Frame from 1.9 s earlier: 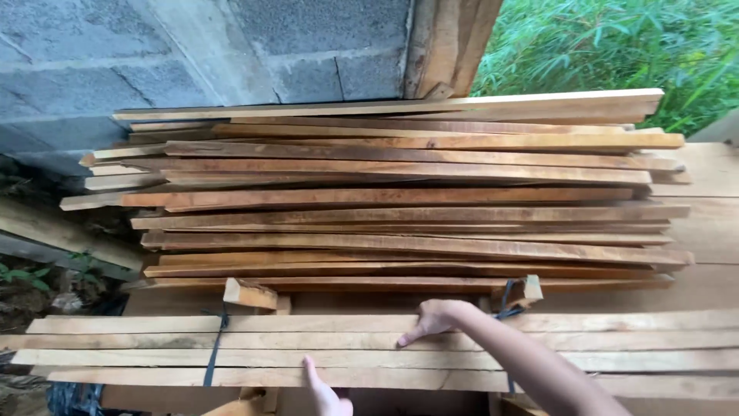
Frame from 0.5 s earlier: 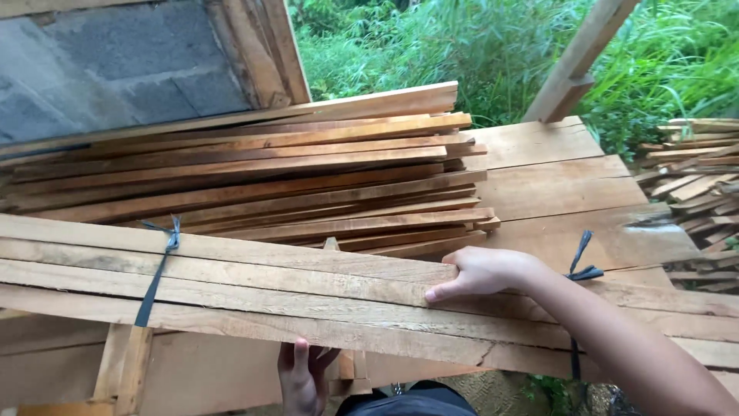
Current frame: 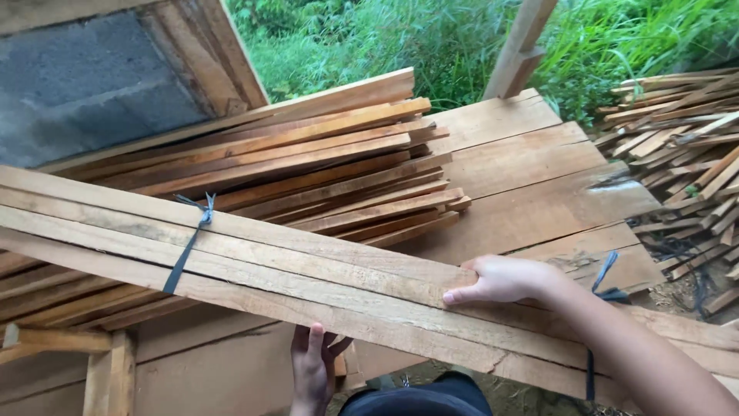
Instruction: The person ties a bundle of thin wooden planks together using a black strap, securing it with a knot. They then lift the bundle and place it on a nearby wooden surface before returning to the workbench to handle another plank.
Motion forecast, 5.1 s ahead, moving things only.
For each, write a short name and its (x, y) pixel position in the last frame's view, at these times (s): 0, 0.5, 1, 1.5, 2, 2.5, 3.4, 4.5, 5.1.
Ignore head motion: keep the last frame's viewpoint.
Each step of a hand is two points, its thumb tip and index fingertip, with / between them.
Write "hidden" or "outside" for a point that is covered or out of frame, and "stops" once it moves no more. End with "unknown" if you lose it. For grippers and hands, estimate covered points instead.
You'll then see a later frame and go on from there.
bundle of wooden planks tied with black straps: (375, 294) (489, 259) (547, 232) (553, 227) (528, 213) (511, 217) (515, 217) (511, 201) (522, 200)
left hand: (315, 327)/(323, 321) (459, 262)/(461, 253) (529, 213)/(524, 209) (546, 185)/(530, 191) (531, 155)/(513, 173) (520, 157)/(505, 181) (524, 169)/(492, 181) (545, 225)/(526, 225) (537, 225)/(522, 213)
right hand: (447, 301)/(465, 293) (596, 269)/(596, 264) (662, 245)/(656, 249) (649, 251)/(653, 262) (604, 228)/(602, 244) (570, 237)/(571, 250) (575, 227)/(577, 245) (580, 225)/(584, 232) (581, 228)/(593, 219)

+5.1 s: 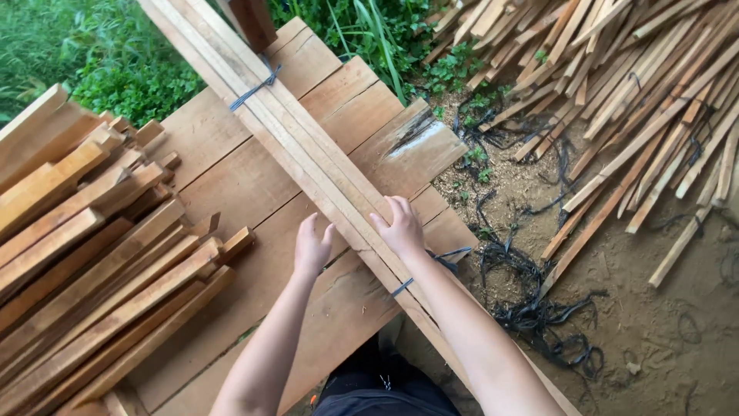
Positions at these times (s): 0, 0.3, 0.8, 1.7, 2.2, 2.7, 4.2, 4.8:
bundle of wooden planks tied with black straps: (327, 185) (349, 163) stops
left hand: (331, 227)/(316, 216) (307, 249)/(287, 231) (202, 307)/(169, 288) outside outside outside outside outside
right hand: (371, 218)/(384, 198) (356, 235)/(363, 207) (258, 291)/(263, 260) outside outside outside outside outside

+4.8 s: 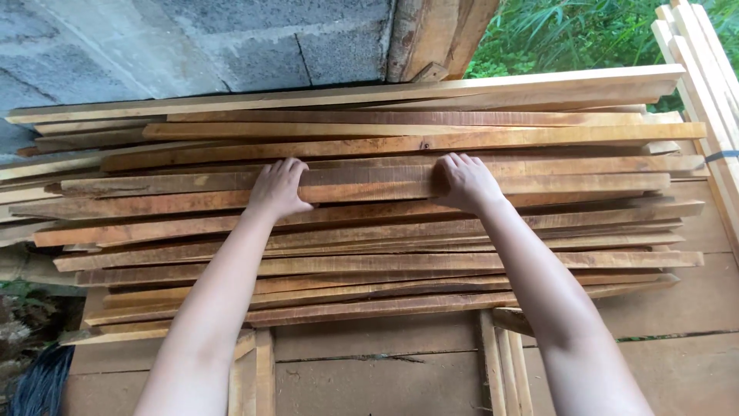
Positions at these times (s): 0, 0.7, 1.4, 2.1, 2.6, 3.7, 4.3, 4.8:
thin brown plank with a dark middle: (381, 174) (376, 261) (388, 348) (386, 334) (387, 344) (384, 403) (384, 401) (390, 406)
left hand: (305, 207)/(304, 171) (317, 290)/(299, 268) outside/(298, 384) (316, 361)/(315, 342) (333, 371)/(328, 348) outside/(322, 414) outside/(323, 415) outside
right hand: (438, 205)/(440, 164) (443, 290)/(449, 264) (456, 398)/(461, 363) (413, 366)/(417, 341) (407, 373)/(415, 350) outside outside outside

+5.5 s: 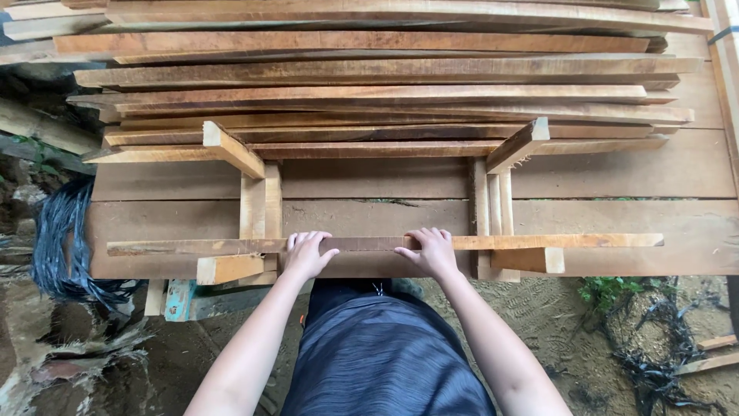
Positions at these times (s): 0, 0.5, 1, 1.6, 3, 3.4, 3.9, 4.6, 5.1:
right hand: (398, 252)/(407, 237) (398, 252)/(409, 236) (392, 254)/(404, 239) (391, 249)/(404, 238) (387, 249)/(401, 239) (388, 250)/(401, 240) (384, 254)/(392, 243) (390, 247)/(407, 237) (395, 248)/(410, 235)

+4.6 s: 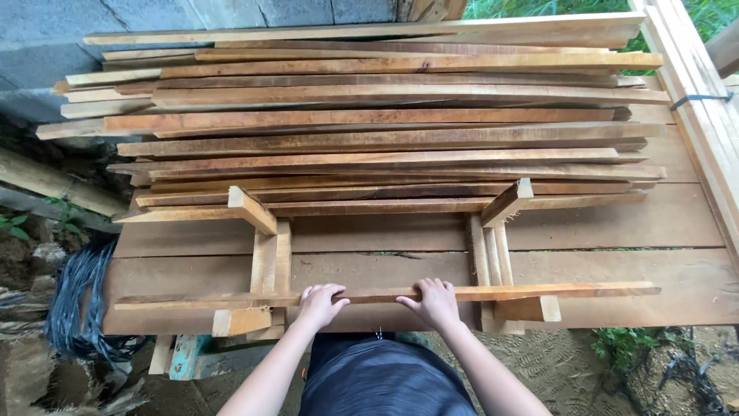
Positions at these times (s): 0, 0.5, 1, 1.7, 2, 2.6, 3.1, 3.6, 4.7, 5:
thin orange plank with a pointed end: (372, 159) (372, 159) (372, 159) (372, 159) (377, 152) (377, 158) (381, 187) (378, 237) (387, 240) (393, 253)
left hand: (347, 301)/(345, 289) (345, 298)/(341, 289) (350, 297)/(344, 291) (352, 212)/(347, 200) (336, 175)/(325, 154) (323, 174)/(321, 157) (332, 202)/(326, 180) (344, 251)/(339, 231) (371, 303)/(372, 291) (371, 301)/(371, 286)
right hand: (399, 301)/(415, 291) (403, 302)/(418, 289) (403, 301)/(415, 289) (425, 205)/(429, 194) (428, 167)/(435, 150) (435, 169)/(437, 147) (446, 202)/(455, 174) (439, 248)/(442, 225) (404, 247)/(407, 232) (404, 263)/(411, 246)

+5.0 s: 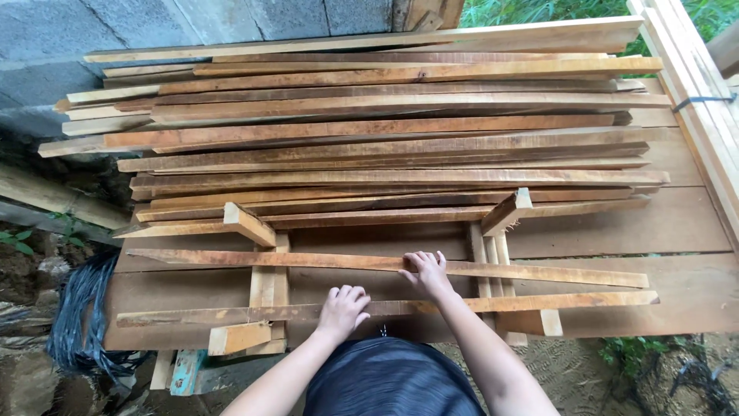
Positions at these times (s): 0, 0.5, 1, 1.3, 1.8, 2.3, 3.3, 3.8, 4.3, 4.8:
thin orange plank with a pointed end: (388, 263) (380, 292) (378, 292) (375, 289) (376, 294) (378, 293) stops
left hand: (366, 312)/(366, 297) (361, 316)/(351, 283) (358, 314)/(352, 279) (357, 309)/(349, 281) (358, 311)/(345, 285) (359, 311)/(343, 287) (363, 312)/(346, 286) (363, 313)/(350, 283) (366, 316)/(364, 309) (365, 315)/(364, 309)
right hand: (400, 273)/(407, 256) (398, 298)/(407, 286) (395, 299)/(402, 283) (398, 296)/(404, 282) (393, 298)/(402, 289) (390, 302)/(402, 284) (388, 312)/(400, 284) (388, 309)/(401, 285) (392, 315)/(403, 288) (387, 296)/(399, 289)

